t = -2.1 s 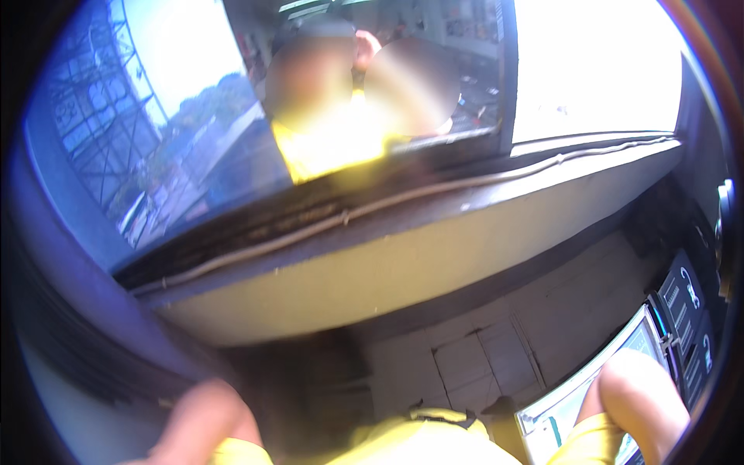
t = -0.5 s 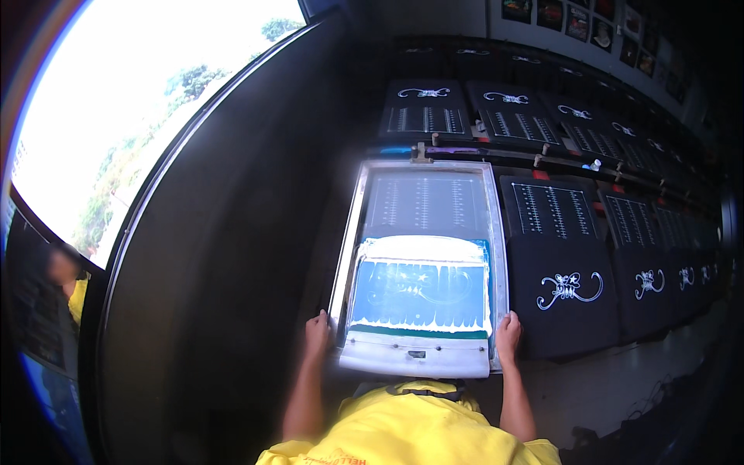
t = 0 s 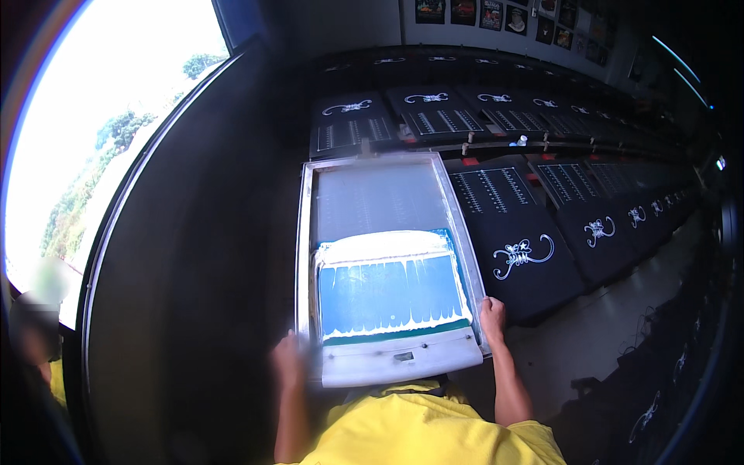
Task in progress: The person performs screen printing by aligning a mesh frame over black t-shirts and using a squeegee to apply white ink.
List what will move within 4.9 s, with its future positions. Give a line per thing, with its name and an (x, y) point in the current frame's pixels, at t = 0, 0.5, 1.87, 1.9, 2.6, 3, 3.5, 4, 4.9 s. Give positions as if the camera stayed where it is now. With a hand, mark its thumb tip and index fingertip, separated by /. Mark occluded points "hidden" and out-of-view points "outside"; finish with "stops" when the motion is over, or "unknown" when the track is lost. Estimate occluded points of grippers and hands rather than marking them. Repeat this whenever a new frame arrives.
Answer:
metal screen printing frame with blue mesh: (384, 250) (528, 278) (622, 417) (620, 423) outside outside outside stops
metal squeegee with green blade: (401, 355) (487, 401) (552, 424) (551, 426) (528, 445) (523, 445) (521, 452) (521, 452) (525, 448)
left hand: (294, 332)/(300, 340) (411, 334)/(409, 331) (597, 328)/(589, 329) (599, 329)/(591, 331) (600, 398)/(592, 403) (591, 421)/(584, 420) (591, 431)/(584, 429) (590, 430)/(582, 428) (591, 430)/(589, 427)
right hand: (485, 296)/(484, 306) (586, 385)/(581, 388) outside outside outside outside outside outside outside

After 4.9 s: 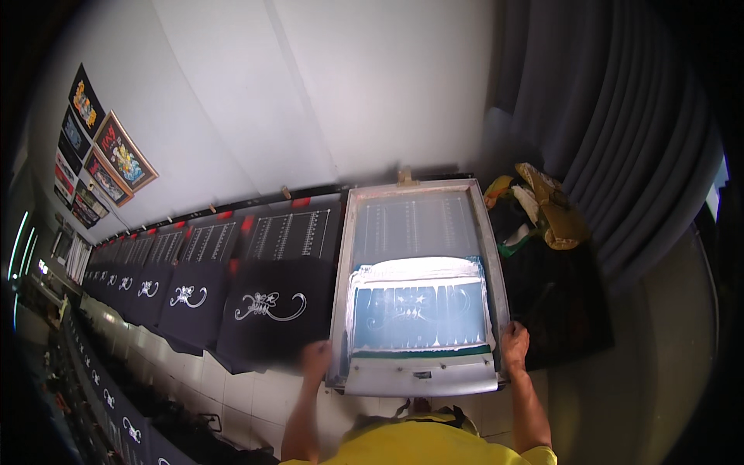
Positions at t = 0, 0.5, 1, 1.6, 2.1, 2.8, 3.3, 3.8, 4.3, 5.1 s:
metal squeegee with green blade: (422, 373) (423, 371) (428, 369) (424, 371) (421, 372) (423, 339) (423, 288) (419, 283) (425, 359) (420, 364)
left hand: (329, 342)/(326, 344) (328, 348)/(328, 345) (332, 349)/(331, 344) (330, 348)/(329, 345) (386, 405)/(390, 413) (417, 386)/(421, 400) (417, 389)/(421, 401) (417, 386)/(419, 400) (418, 389)/(419, 401) (416, 394)/(415, 398)
right hand: (511, 324)/(510, 326) (514, 327)/(516, 320) (518, 328)/(518, 321) (515, 328)/(515, 325) (449, 394)/(437, 372) (451, 350)/(444, 339) (443, 297)/(441, 287) (443, 291)/(441, 278) (451, 368)/(446, 359) (446, 373)/(444, 365)

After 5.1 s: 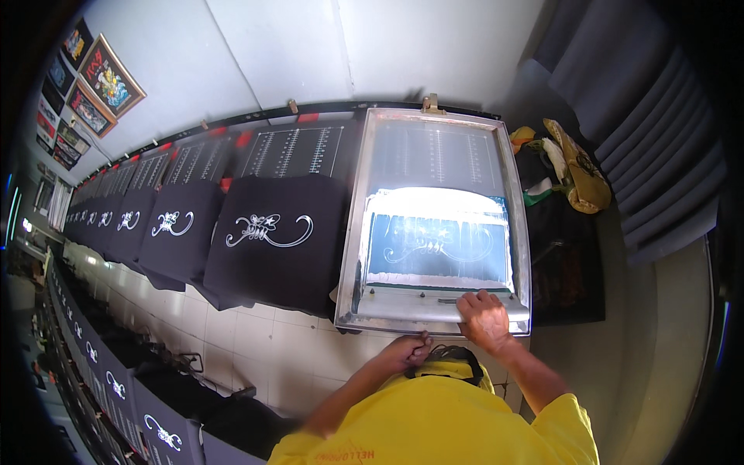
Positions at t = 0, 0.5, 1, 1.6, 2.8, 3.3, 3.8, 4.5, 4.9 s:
metal screen printing frame with blue mesh: (435, 209) (435, 209) (435, 209) (435, 209) (435, 209) (435, 209) (437, 210) (385, 197) (296, 207)
metal squeegee with green blade: (439, 306) (440, 305) (442, 302) (440, 296) (444, 294) (438, 317) (437, 318) (379, 325) (287, 317)
left hand: (429, 339)/(427, 343) (394, 326)/(396, 296) (370, 308)/(377, 295) (367, 303)/(378, 290) (366, 293)/(374, 285) (375, 330)/(381, 305) (339, 285)/(340, 279) (278, 279)/(280, 272) (214, 276)/(217, 272)
right hand: (465, 318)/(465, 308) (467, 311)/(464, 301) (502, 316)/(503, 303) (499, 317)/(500, 298) (507, 312)/(509, 302) (479, 340)/(498, 311) (530, 279)/(527, 285) (502, 286)/(498, 301) (400, 291)/(399, 302)

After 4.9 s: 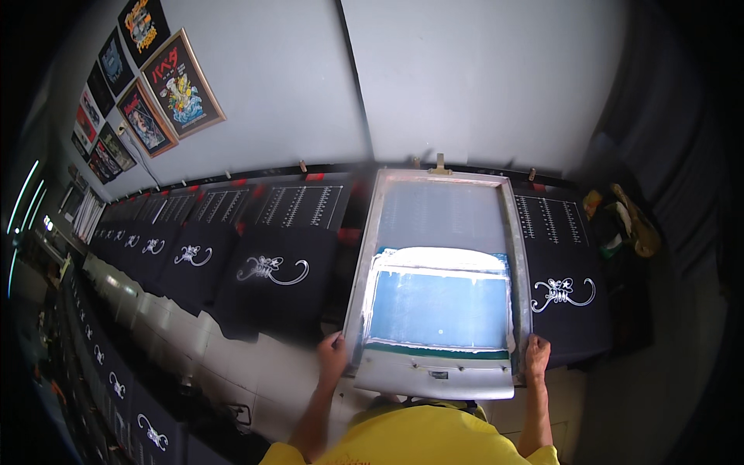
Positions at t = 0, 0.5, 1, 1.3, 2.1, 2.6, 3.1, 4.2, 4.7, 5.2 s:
metal screen printing frame with blue mesh: (442, 267) (421, 258) stops
metal squeegee with green blade: (436, 373) (415, 353) (416, 356) (416, 357) (413, 348) (415, 357) (419, 307) (413, 344) (412, 355) (412, 354)
left hand: (342, 336)/(341, 331) (326, 317)/(326, 315) (329, 321)/(328, 316) (331, 320)/(329, 315) (350, 354)/(358, 336) (350, 357)/(358, 344) (356, 306)/(363, 297) (348, 343)/(359, 328) (351, 366)/(360, 344) (343, 343)/(347, 328)
right hand: (534, 337)/(531, 346) (514, 321)/(513, 332) (513, 323)/(510, 332) (509, 323)/(507, 329) (472, 365)/(468, 344) (475, 371)/(476, 360) (476, 320)/(476, 308) (476, 355)/(475, 345) (448, 382)/(468, 357) (497, 330)/(504, 321)

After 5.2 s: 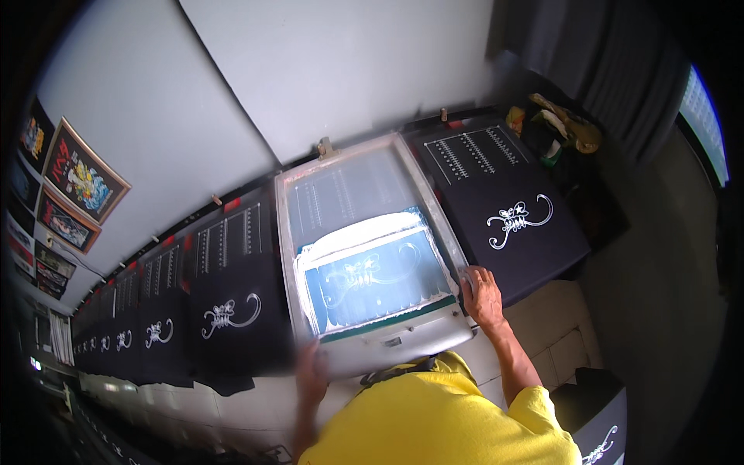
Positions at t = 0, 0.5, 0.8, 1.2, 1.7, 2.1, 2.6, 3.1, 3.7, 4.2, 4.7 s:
metal screen printing frame with blue mesh: (363, 244) (361, 241) (363, 243) (360, 242) (278, 276) (242, 286) stops
metal squeegee with green blade: (392, 341) (391, 341) (396, 342) (402, 343) (315, 375) (272, 372) (267, 365) (272, 368) (256, 371) (247, 356) (243, 294)
left hand: (321, 360)/(318, 343) (296, 344)/(297, 343) (297, 340)/(301, 344) (296, 338)/(297, 337) (227, 362)/(230, 360) (204, 361)/(209, 361) (203, 353)/(208, 352) (209, 354)/(213, 355) (228, 402)/(236, 407) (257, 385)/(270, 392) (255, 385)/(262, 397)
right hand: (465, 282)/(469, 271) (472, 275)/(471, 268) (474, 270)/(473, 265) (481, 269)/(481, 266) (396, 311)/(398, 303) (338, 320)/(342, 311) (329, 316)/(333, 309) (330, 317)/(333, 311) (273, 389)/(258, 367) (256, 361)/(250, 355) (257, 303)/(249, 293)

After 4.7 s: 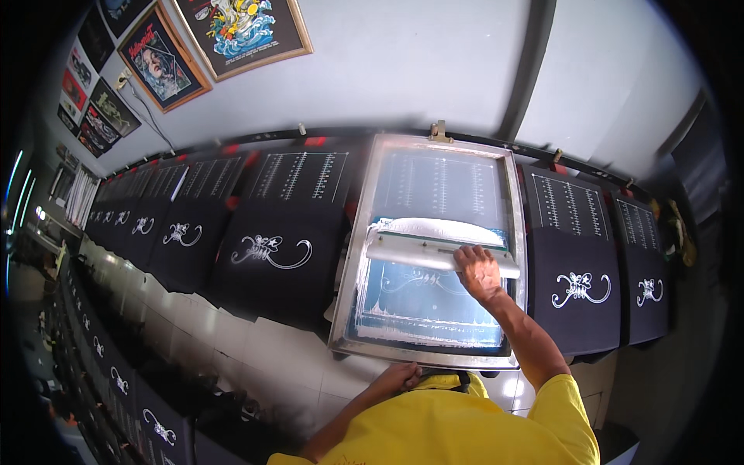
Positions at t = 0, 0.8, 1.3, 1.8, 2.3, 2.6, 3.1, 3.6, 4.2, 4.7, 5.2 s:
metal squeegee with green blade: (442, 253) (441, 308) (423, 330) (438, 316) (433, 332) (439, 277) (443, 232) (433, 338) (427, 345) (428, 348) (419, 352)
left hand: (416, 362)/(420, 377) (418, 364)/(423, 376) (375, 334)/(380, 315) (369, 314)/(377, 303) (371, 322)/(373, 316) (374, 271)/(380, 265) (376, 234)/(381, 229) (369, 332)/(374, 323) (358, 343)/(360, 322) (338, 310)/(333, 306) (326, 311)/(322, 307)
right hand: (461, 271)/(460, 257) (464, 322)/(464, 304) (466, 336)/(464, 320) (501, 327)/(502, 318) (495, 344)/(494, 334) (498, 293)/(497, 284) (507, 244)/(506, 239) (495, 347)/(497, 343) (496, 344)/(510, 330) (526, 313)/(524, 314) (527, 317)/(523, 332)

